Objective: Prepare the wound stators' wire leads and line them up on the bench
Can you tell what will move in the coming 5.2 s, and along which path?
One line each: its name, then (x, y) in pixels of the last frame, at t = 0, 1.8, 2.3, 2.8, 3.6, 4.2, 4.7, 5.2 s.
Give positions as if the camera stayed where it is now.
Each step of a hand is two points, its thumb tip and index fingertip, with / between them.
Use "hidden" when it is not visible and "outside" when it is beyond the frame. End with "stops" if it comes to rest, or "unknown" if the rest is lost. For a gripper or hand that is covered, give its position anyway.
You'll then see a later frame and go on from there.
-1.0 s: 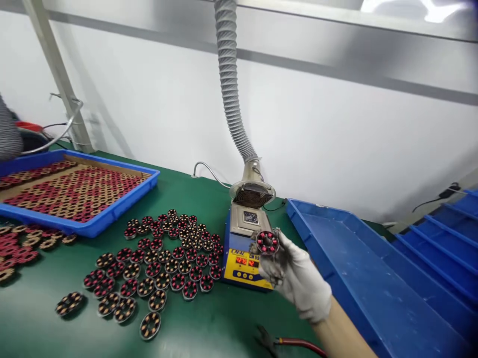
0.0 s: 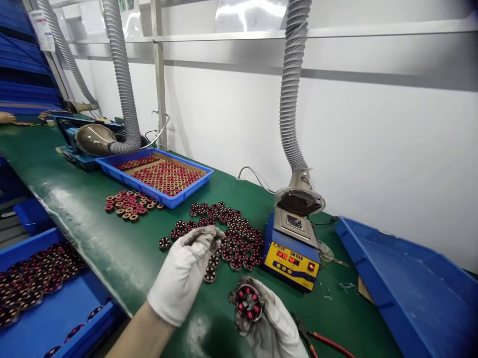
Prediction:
stator with copper windings: (186, 249) (186, 249) (186, 249) (184, 254) (283, 245) (291, 267) (291, 281) (284, 257)
left hand: (214, 245)/(214, 235) outside outside (183, 257)/(187, 255) (300, 245)/(308, 228) (313, 265)/(317, 253) (311, 274)/(313, 261) (299, 245)/(305, 244)

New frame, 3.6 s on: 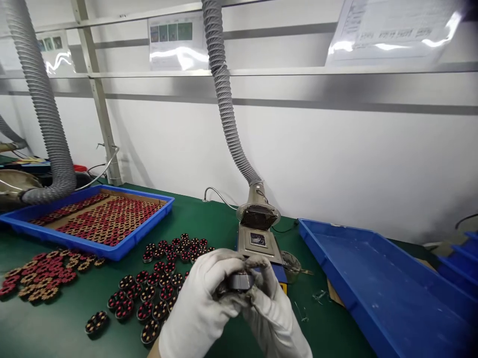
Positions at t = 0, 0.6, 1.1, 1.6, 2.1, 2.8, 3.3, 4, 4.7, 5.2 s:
stator with copper windings: (239, 281) (246, 309) (245, 331) (237, 296) (242, 324) (231, 280) (227, 279) (224, 278) (228, 277) (222, 288)
left hand: (240, 289)/(244, 264) (250, 319)/(252, 300) (243, 340)/(250, 313) (234, 295)/(238, 292) (246, 298)/(244, 318) (235, 290)/(232, 273) (205, 267)/(217, 269) (204, 267)/(214, 259) (198, 261)/(204, 261) (203, 271)/(208, 272)
right hand: (253, 290)/(251, 267) (266, 299)/(256, 281) (255, 334)/(249, 313) (274, 273)/(277, 274) (253, 325)/(250, 308) (240, 283)/(239, 259) (237, 283)/(232, 260) (231, 283)/(225, 262) (239, 279)/(227, 263) (236, 285)/(223, 267)

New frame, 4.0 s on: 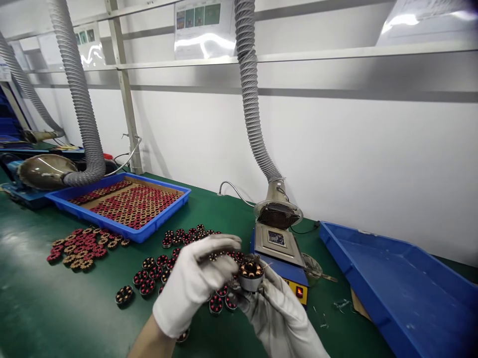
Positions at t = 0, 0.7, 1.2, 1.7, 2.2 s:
stator with copper windings: (251, 273) (255, 274) (250, 284) (260, 286) (267, 271)
left hand: (232, 261)/(243, 254) (226, 254)/(234, 255) (232, 265)/(239, 266) (234, 267)/(239, 271) (240, 273)/(247, 275)
right hand: (261, 281)/(253, 258) (270, 278)/(255, 260) (268, 284)/(252, 263) (277, 286)/(261, 261) (260, 283)/(273, 258)

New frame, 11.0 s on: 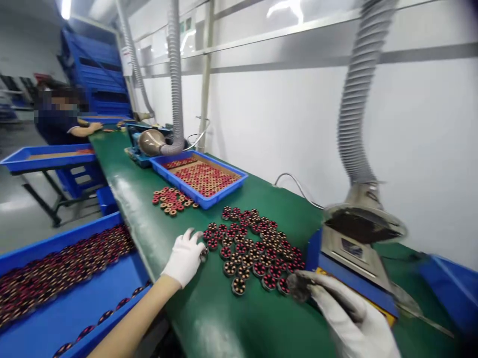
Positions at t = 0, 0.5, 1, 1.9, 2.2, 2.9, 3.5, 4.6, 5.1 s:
stator with copper windings: (202, 253) (378, 281) (385, 295) (377, 296) (378, 290) (360, 282) (349, 277) (370, 286) (371, 286)
left hand: (203, 253)/(205, 252) (396, 301)/(382, 242) (424, 325)/(411, 282) (371, 289)/(404, 286) (400, 302)/(418, 277) (359, 264)/(377, 272) (344, 248)/(358, 253) (396, 317)/(408, 276) (395, 311)/(398, 269)
right hand: (307, 289)/(300, 279) (462, 310)/(438, 278) (446, 328)/(424, 291) outside (440, 296)/(405, 264) (404, 288)/(378, 262) (392, 286)/(365, 262) (419, 289)/(387, 271) (421, 292)/(374, 268)

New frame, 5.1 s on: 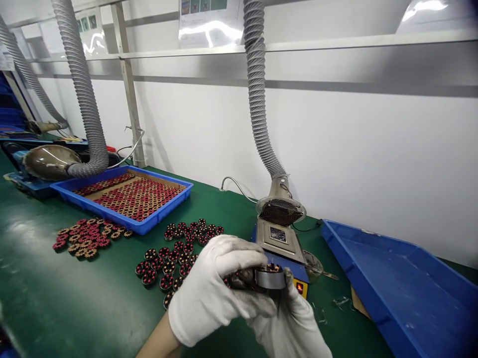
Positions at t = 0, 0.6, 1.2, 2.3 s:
stator with copper windings: (270, 275) (261, 280) (265, 288) (264, 281)
left hand: (273, 301)/(269, 261) (238, 262)/(247, 255) (244, 279)/(257, 279) (241, 258)/(240, 249)
right hand: (289, 273)/(264, 261) (277, 282)/(258, 260) (286, 289)/(267, 262) (258, 288)/(270, 287)

